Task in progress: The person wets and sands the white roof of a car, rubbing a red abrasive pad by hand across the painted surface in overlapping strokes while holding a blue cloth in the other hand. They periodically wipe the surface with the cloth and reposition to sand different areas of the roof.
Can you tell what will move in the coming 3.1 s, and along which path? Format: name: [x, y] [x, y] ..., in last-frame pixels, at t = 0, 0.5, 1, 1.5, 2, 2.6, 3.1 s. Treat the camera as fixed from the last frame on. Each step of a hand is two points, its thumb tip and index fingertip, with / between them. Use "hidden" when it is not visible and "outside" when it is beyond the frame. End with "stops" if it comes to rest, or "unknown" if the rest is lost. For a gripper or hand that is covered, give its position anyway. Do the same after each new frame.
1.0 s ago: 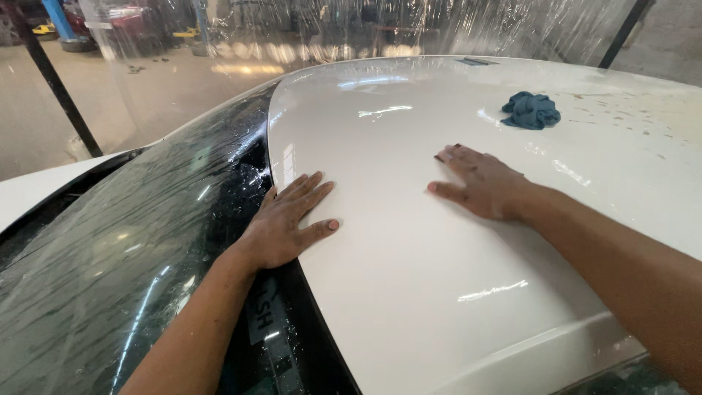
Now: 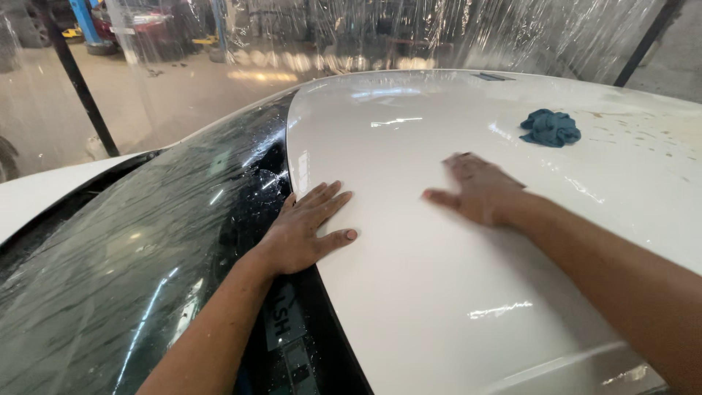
red abrasive pad: [483, 176] [437, 197] [452, 210] [426, 256] [417, 267] [480, 189] [518, 172]
right hand: [418, 206]/[436, 165] [395, 248]/[405, 193] [428, 262]/[432, 205] [415, 314]/[403, 237] [418, 318]/[401, 248] [442, 221]/[449, 181] [471, 194]/[482, 164]

